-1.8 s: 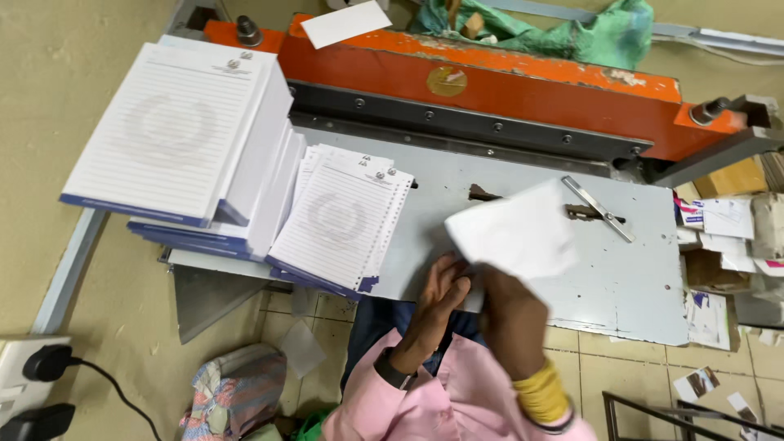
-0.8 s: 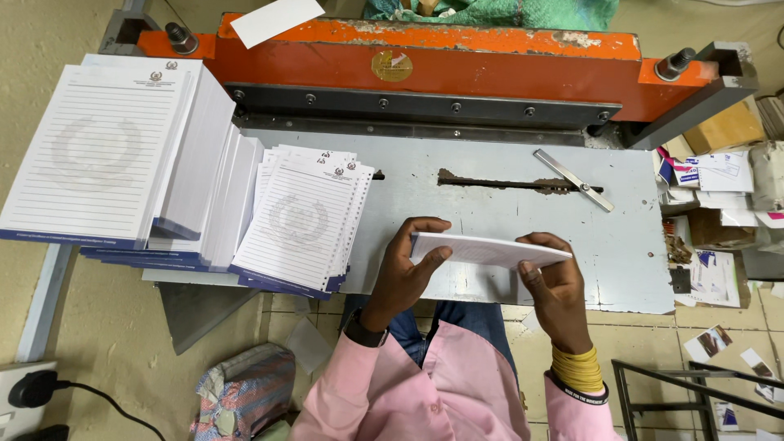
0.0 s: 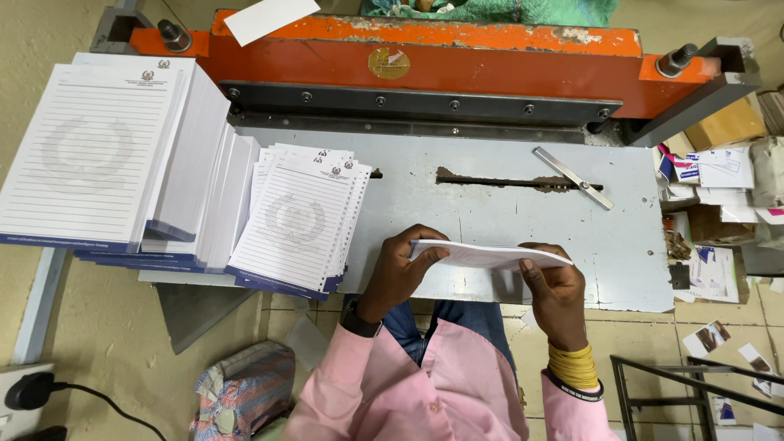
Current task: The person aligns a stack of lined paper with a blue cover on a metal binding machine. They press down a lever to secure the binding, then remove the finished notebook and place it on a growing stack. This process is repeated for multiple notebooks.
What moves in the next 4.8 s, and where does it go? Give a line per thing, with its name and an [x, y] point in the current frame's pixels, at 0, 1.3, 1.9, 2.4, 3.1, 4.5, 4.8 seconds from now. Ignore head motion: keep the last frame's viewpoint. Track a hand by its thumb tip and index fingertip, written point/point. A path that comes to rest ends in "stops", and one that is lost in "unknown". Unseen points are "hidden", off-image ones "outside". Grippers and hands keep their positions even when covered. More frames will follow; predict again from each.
bundle of lined sheets with blue edge: [488, 255] [483, 178] [483, 154] [481, 150] [483, 151] [482, 198] [477, 252]
left hand: [444, 248]/[444, 245] [430, 199]/[427, 199] [437, 164]/[433, 167] [434, 160]/[429, 162] [437, 159]/[430, 162] [426, 217]/[431, 219] [420, 259]/[415, 269]
right hand: [526, 261]/[527, 256] [521, 191]/[519, 191] [528, 182]/[520, 188] [526, 176]/[516, 182] [527, 175]/[517, 182] [535, 234]/[515, 241] [536, 272]/[524, 302]

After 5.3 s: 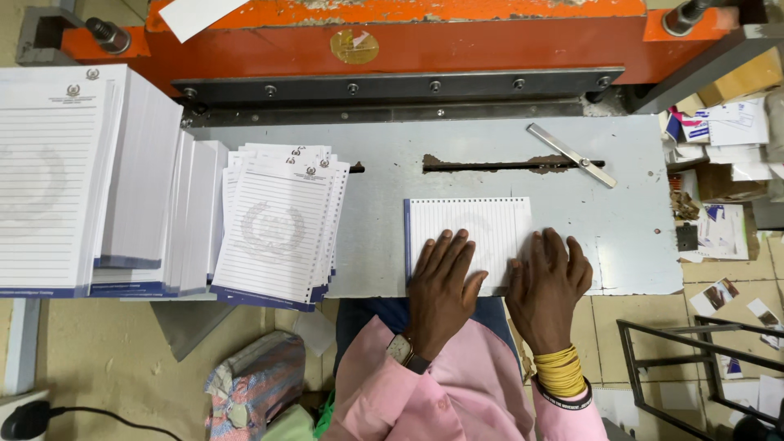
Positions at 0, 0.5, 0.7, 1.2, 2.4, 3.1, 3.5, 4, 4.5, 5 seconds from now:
lined sheet with blue edge: hidden [494, 256] [489, 244] [463, 251] [473, 308] [474, 315] [473, 315] [473, 316] [472, 317] [472, 323]
left hand: [491, 269]/[474, 244] [414, 250]/[401, 218] [413, 245]/[412, 277] [451, 264]/[430, 303] [448, 273]/[457, 279] [451, 281]/[457, 285] [451, 281]/[457, 286] [447, 282]/[454, 287] [448, 286]/[452, 294] [448, 292]/[453, 298]
right hand: [518, 261]/[536, 236] [557, 271]/[583, 311] [557, 276]/[558, 255] [460, 304]/[472, 269] [507, 274]/[507, 307] [517, 277]/[509, 302] [520, 278]/[510, 299] [524, 280]/[514, 302] [522, 274]/[512, 308] [523, 275]/[513, 310]

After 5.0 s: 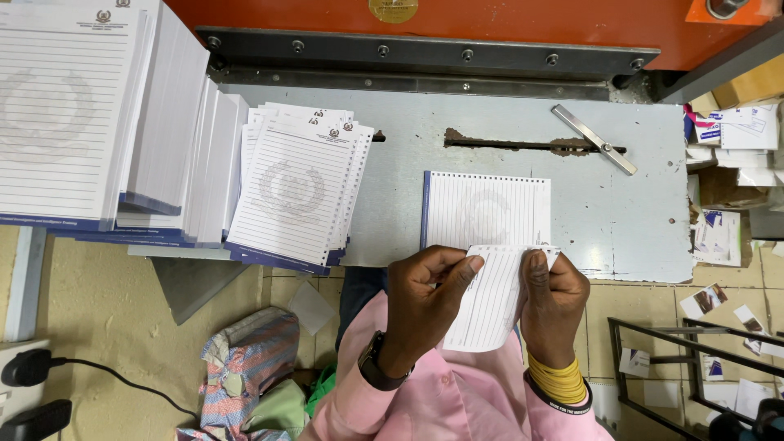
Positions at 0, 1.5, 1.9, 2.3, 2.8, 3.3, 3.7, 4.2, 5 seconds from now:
bundle of lined sheets with blue edge: [486, 213] [486, 213] [486, 213] [499, 224] [495, 223] [489, 214] stops
lined sheet with blue edge: [490, 295] [493, 301] [531, 295] [504, 231] hidden hidden hidden hidden hidden
left hand: [471, 261]/[474, 268] [476, 263]/[469, 282] [456, 267]/[443, 292] [442, 222]/[445, 237] [445, 215]/[437, 224] [439, 216]/[438, 227] stops
right hand: [541, 252]/[528, 287] [545, 256]/[545, 296] [591, 274]/[549, 265] [563, 241]/[569, 229] [559, 123]/[571, 112] [561, 121]/[573, 116] stops

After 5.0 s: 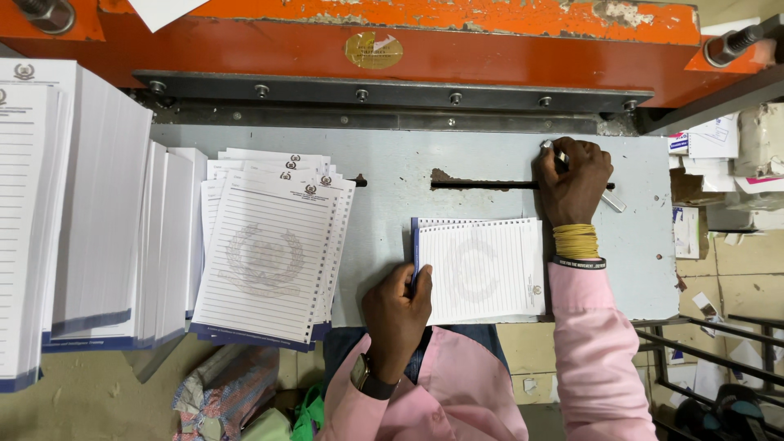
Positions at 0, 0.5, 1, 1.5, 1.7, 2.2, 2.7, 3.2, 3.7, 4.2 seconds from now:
bundle of lined sheets with blue edge: [478, 269] [465, 273] [391, 354] [262, 270] stops
bundle of lined sheets with blue edge: hidden hidden hidden hidden outside outside outside [408, 223] [476, 307] [488, 283]
left hand: [428, 268]/[422, 288] [418, 334]/[386, 370] [346, 436]/[328, 402] [259, 335]/[246, 293] [283, 380]/[240, 336] [254, 427]/[230, 400] [275, 437]/[261, 415] [383, 393]/[393, 316] [423, 295]/[431, 291] [441, 288]/[436, 275]
right hand: [549, 151]/[552, 150] [457, 247]/[469, 220] [579, 304]/[564, 299] outside outside outside outside [476, 305]/[459, 312] [536, 279]/[527, 256] [535, 275]/[534, 265]

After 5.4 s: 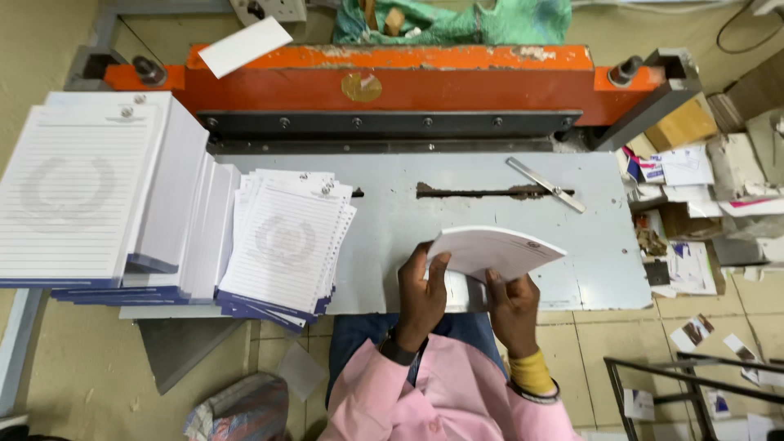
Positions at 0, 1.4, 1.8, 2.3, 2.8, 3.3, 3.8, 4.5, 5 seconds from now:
bundle of lined sheets with blue edge: [492, 251] [482, 254] [486, 257] [493, 236] [464, 172] [454, 165] stops
left hand: [441, 251]/[451, 242] [434, 247]/[438, 243] [432, 250]/[435, 247] [429, 258]/[431, 260] [422, 194]/[423, 198] [413, 187]/[413, 190] [413, 180]/[410, 184] stops
right hand: [498, 278]/[496, 267] [515, 259]/[518, 257] [514, 272]/[516, 269] [521, 259]/[520, 256] [502, 173]/[501, 182] [501, 188]/[492, 198] [500, 185]/[492, 196] stops

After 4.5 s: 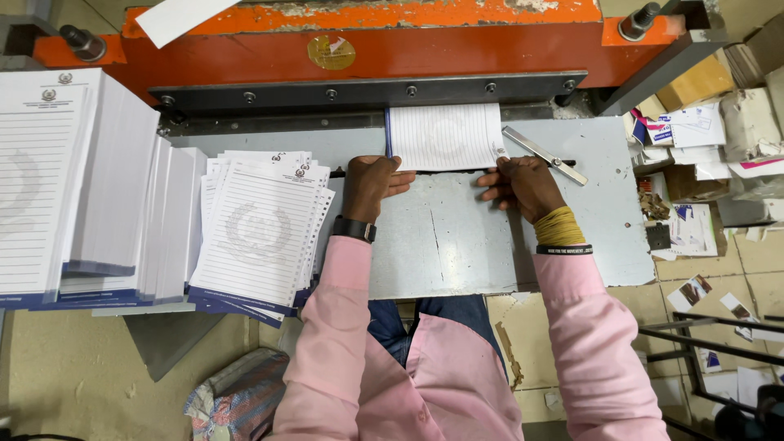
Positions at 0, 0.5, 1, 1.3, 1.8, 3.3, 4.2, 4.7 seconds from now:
bundle of lined sheets with blue edge: [446, 137] [448, 133] [446, 148] [471, 184] [482, 271] [434, 241] [480, 241] [480, 241]
lined sheet with blue edge: hidden hidden hidden hidden hidden hidden [479, 264] [464, 244]
left hand: [399, 159]/[396, 162] [399, 158]/[395, 162] [397, 167]/[393, 167] [393, 220]/[400, 214] [396, 275]/[401, 297] [473, 272]/[459, 246] [422, 254]/[413, 278] [434, 261]/[435, 289]
right hand: [497, 159]/[489, 171] [498, 157]/[490, 169] [495, 156]/[486, 169] [526, 217]/[510, 227] [545, 266]/[548, 299] [501, 256]/[520, 236] [541, 271]/[544, 266] [466, 289]/[460, 281]

